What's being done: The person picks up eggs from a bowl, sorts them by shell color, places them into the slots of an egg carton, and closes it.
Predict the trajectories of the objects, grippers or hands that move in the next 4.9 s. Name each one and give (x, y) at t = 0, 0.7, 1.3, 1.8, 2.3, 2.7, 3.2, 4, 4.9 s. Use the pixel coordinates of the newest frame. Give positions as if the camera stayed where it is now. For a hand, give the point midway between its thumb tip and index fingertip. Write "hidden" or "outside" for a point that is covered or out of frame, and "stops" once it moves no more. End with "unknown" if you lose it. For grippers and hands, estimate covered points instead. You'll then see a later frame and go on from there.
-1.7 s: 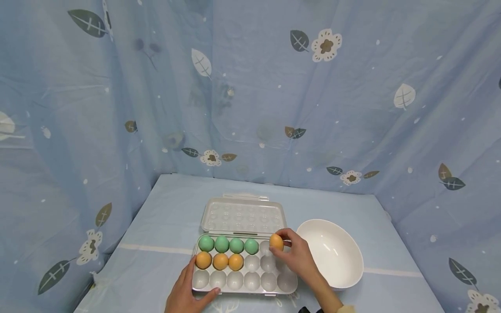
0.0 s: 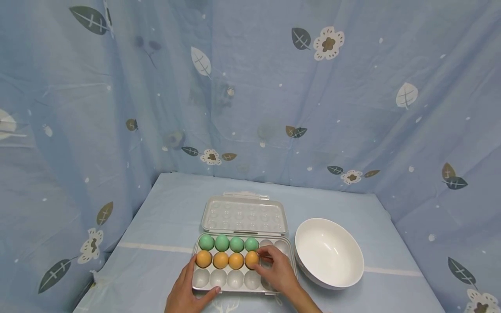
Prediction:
white plastic egg carton with hinged lid: (245, 242) (245, 242) (245, 242) (245, 242) (245, 242) (245, 242) (245, 242) (246, 235) (250, 255)
right hand: (252, 261) (257, 247) (267, 222) (276, 208) (276, 204) (275, 205) (276, 206) (281, 196) (297, 232)

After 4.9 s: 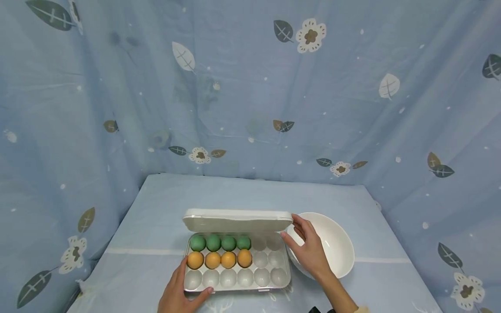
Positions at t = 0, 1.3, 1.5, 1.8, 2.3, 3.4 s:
left hand: (197, 272) (191, 249) (209, 249) (217, 258) (224, 265) unknown
right hand: (284, 224) (265, 255) (259, 258) (249, 261) (242, 262) unknown

